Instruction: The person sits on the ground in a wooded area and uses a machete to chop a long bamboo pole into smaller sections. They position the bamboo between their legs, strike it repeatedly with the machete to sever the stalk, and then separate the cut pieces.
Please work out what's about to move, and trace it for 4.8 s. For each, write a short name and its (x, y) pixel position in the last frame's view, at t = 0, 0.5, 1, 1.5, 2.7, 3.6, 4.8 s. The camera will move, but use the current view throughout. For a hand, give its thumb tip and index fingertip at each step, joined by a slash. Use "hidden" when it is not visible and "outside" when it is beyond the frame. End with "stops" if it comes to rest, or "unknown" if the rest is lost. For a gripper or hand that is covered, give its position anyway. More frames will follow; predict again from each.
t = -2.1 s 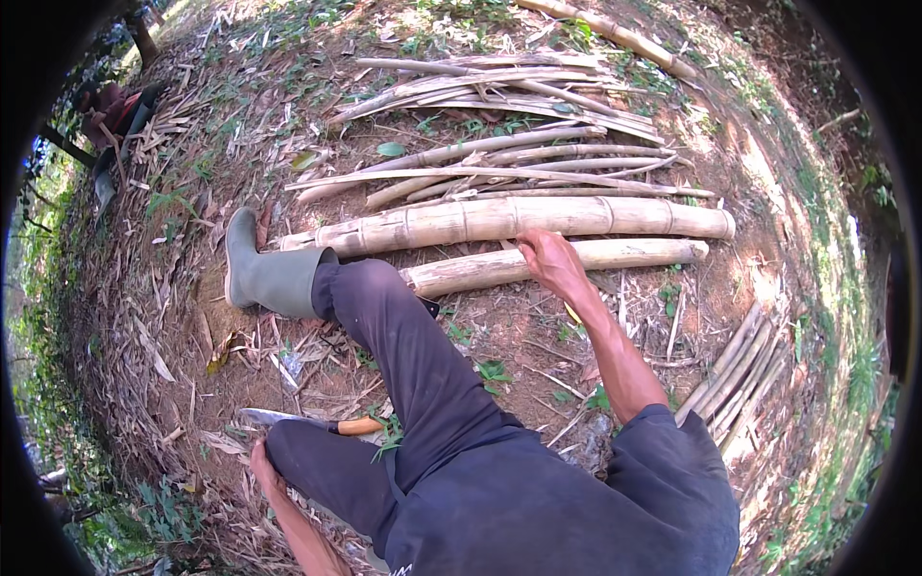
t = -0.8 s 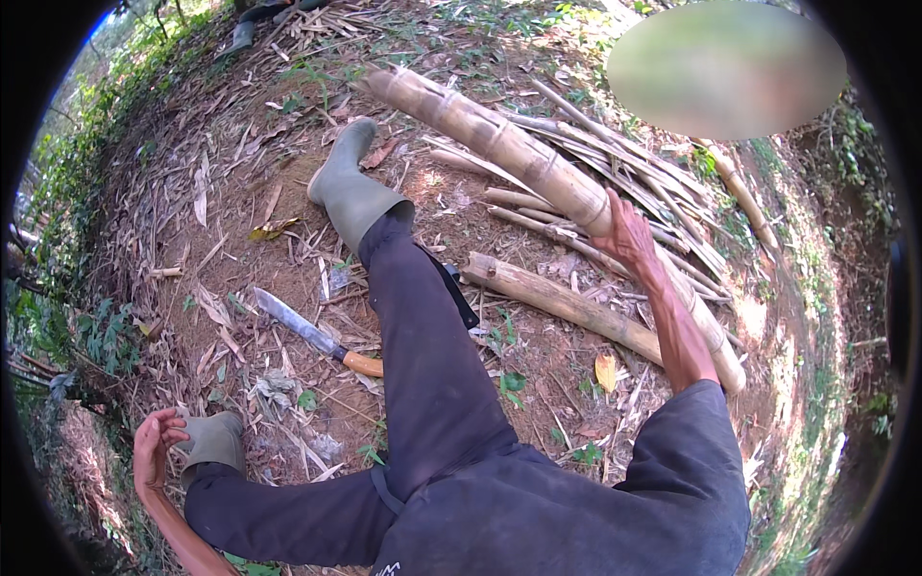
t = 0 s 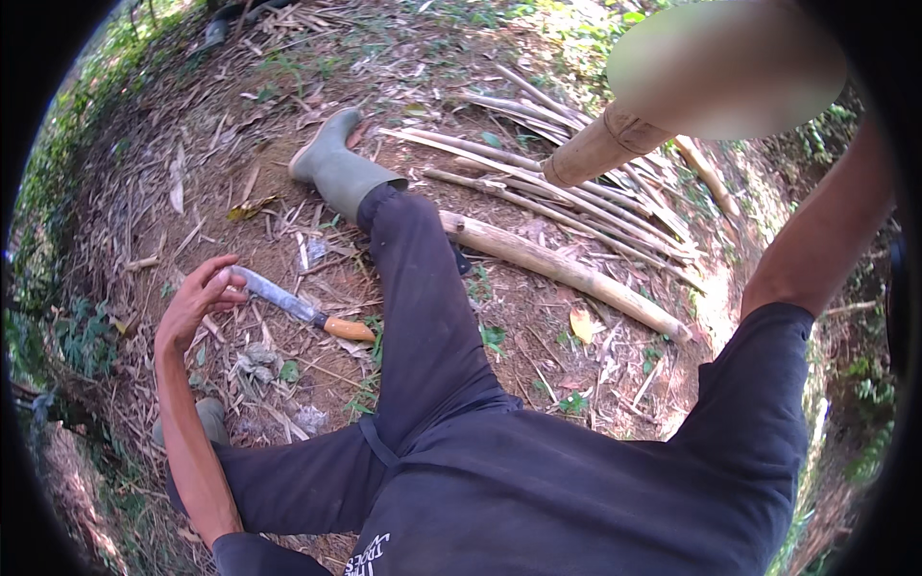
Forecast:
thick bamboo pole: (576, 21) outside (213, 184) (148, 317) (164, 378) (167, 377) (163, 408)
machete with wooden handle: (300, 308) (300, 308) (300, 308) hidden (285, 300) (294, 291) (253, 312)
left hand: (227, 269)/(234, 259) (159, 276)/(191, 262) (115, 440)/(125, 418) outside/(145, 572) outside outside outside

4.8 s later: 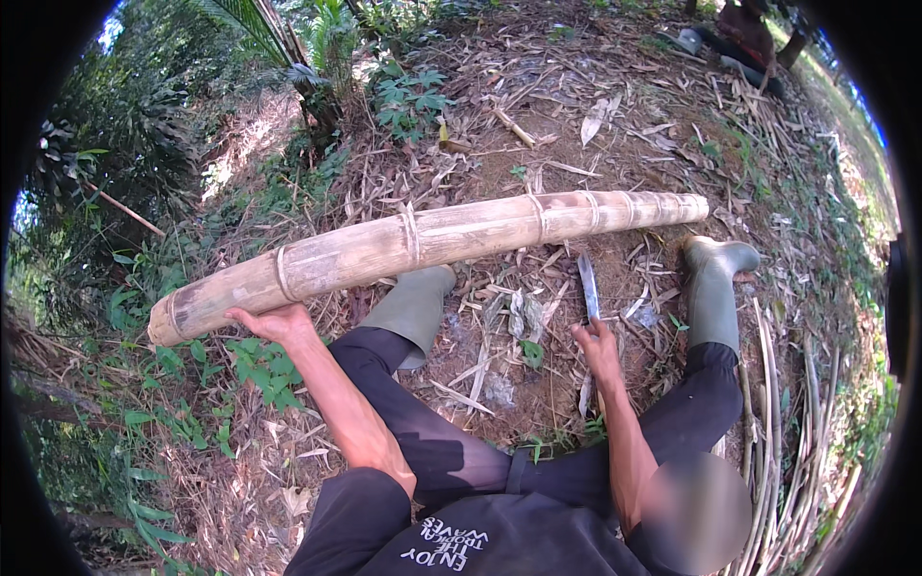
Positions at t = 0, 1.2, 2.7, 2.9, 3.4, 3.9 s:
thick bamboo pole: (439, 236) (589, 220) (349, 97) (322, 188) (300, 224) (329, 210)
machete with wooden handle: (592, 305) (657, 340) (657, 340) (597, 333) (600, 329) (614, 335)
left hand: (227, 315)/(238, 281) (276, 277)/(297, 242) (178, 82)/(161, 95) (181, 226)/(189, 213) (198, 277)/(205, 245) (196, 281)/(203, 246)
right hand: (574, 329)/(595, 315) (692, 235)/(674, 206) (537, 277)/(540, 251) (601, 382)/(607, 372) (599, 381)/(613, 369) (598, 365)/(600, 366)

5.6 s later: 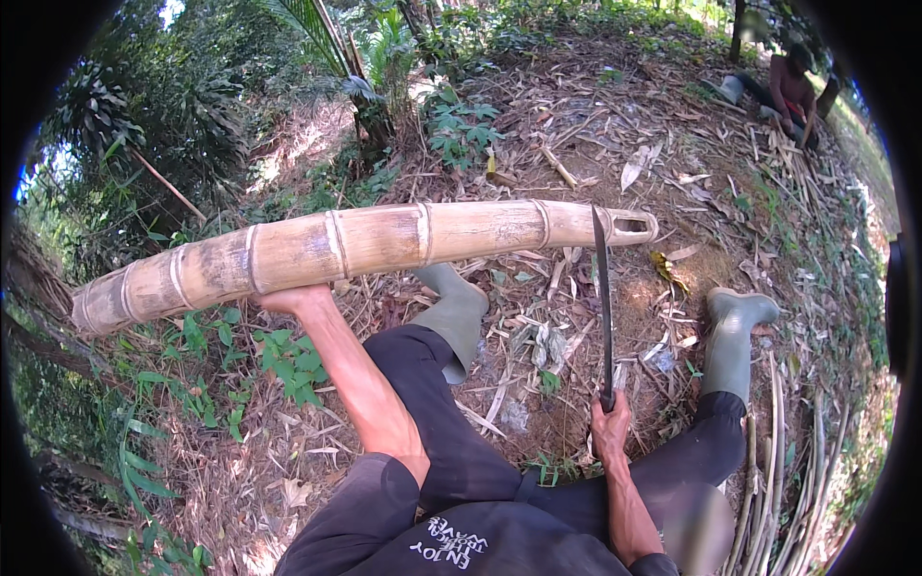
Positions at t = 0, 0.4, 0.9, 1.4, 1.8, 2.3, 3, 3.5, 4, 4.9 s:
thick bamboo pole: (353, 242) (325, 248) (386, 243) hidden hidden hidden hidden (394, 240) (378, 253) (390, 244)
machete with wooden handle: (606, 331) (609, 329) (612, 331) (597, 332) (590, 332) (589, 332) (592, 332) (626, 339) (648, 344) (638, 340)
left hand: (240, 282)/(251, 235) (248, 279)/(257, 239) (234, 296)/(243, 252) unknown
right hand: (596, 398)/(602, 397) (598, 400)/(603, 398) (598, 395)/(605, 394) (591, 399)/(601, 392) (588, 400)/(598, 393) (589, 401)/(598, 393) (590, 400)/(599, 393) (605, 395)/(611, 395) (619, 388)/(622, 384) (610, 390)/(612, 395)

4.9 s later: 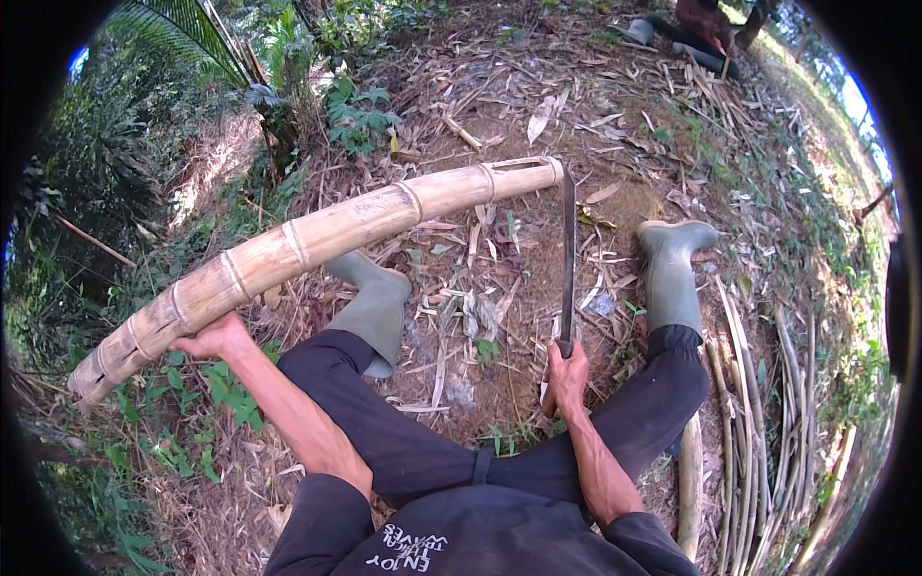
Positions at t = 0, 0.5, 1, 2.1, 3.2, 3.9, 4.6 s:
thick bamboo pole: (295, 246) (305, 236) (305, 239) (279, 220) (294, 184) (316, 184) (321, 201)
machete with wooden handle: (569, 288) (523, 286) (522, 287) (819, 246) (858, 239) (536, 264) (552, 243)
left hand: (169, 351)/(171, 302) (154, 343)/(152, 306) (159, 342)/(154, 306) (114, 335)/(113, 279) (101, 275)/(112, 218) (133, 231)/(142, 203) (128, 297)/(125, 233)
right hand: (552, 344)/(555, 349) (533, 356)/(543, 345) (530, 356)/(543, 344) (692, 227)/(689, 169) unknown

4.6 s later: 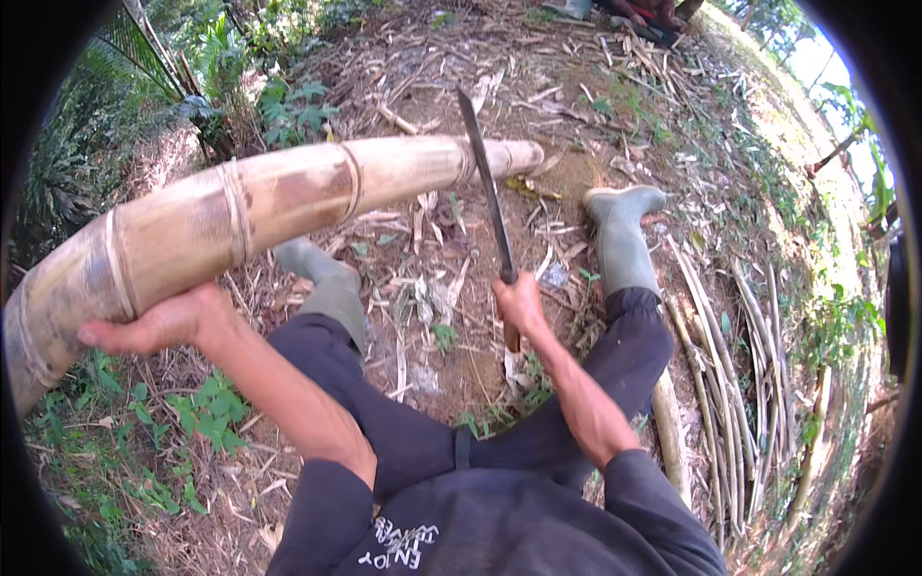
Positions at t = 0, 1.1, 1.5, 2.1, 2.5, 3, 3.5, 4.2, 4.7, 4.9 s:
thick bamboo pole: (259, 202) (267, 194) (268, 185) (276, 190) (265, 188) (263, 201) (272, 199) (268, 199) (273, 193) (287, 186)
machete with wooden handle: (497, 219) (806, 263) (495, 208) (495, 204) (495, 202) (671, 125) (497, 198) (838, 168) (502, 197) (505, 196)
left hand: (80, 331)/(71, 266) (88, 302)/(76, 260) (68, 265)/(68, 254) (87, 300)/(77, 252) (78, 318)/(72, 257) (79, 318)/(72, 283) (77, 315)/(61, 272) (87, 333)/(69, 288) (86, 354)/(60, 285) (65, 326)/(55, 297)
right hand: (492, 280)/(496, 283) (596, 177)/(602, 170) (500, 267)/(506, 268) (836, 140)/(835, 91) (498, 262)/(503, 255) (591, 185)/(612, 166) (505, 268)/(513, 260) (746, 104)/(748, 77) (514, 262)/(519, 260) (509, 264)/(517, 259)

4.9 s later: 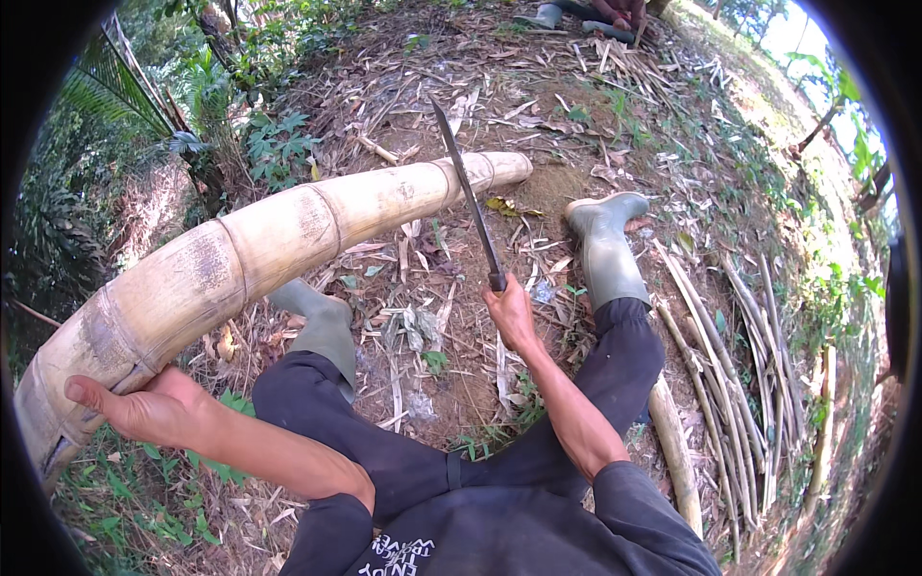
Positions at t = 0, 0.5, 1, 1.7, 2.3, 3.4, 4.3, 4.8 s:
machete with wooden handle: (480, 223) (474, 220) (468, 217) (472, 219) (475, 221) (491, 212) (815, 139) (481, 216)
left hand: (74, 389)/(60, 355) (89, 392)/(73, 350) (78, 392)/(67, 349) (98, 376)/(82, 342) (81, 361)/(76, 340) (111, 405)/(88, 331) (106, 376)/(95, 318) (101, 371)/(92, 321)
right hand: (489, 291)/(497, 285) (812, 127)/(806, 76) (481, 279)/(487, 262) (797, 152)/(764, 78) (482, 281)/(492, 280) (499, 275)/(505, 273) (828, 196)/(813, 104) (495, 279)/(500, 277)

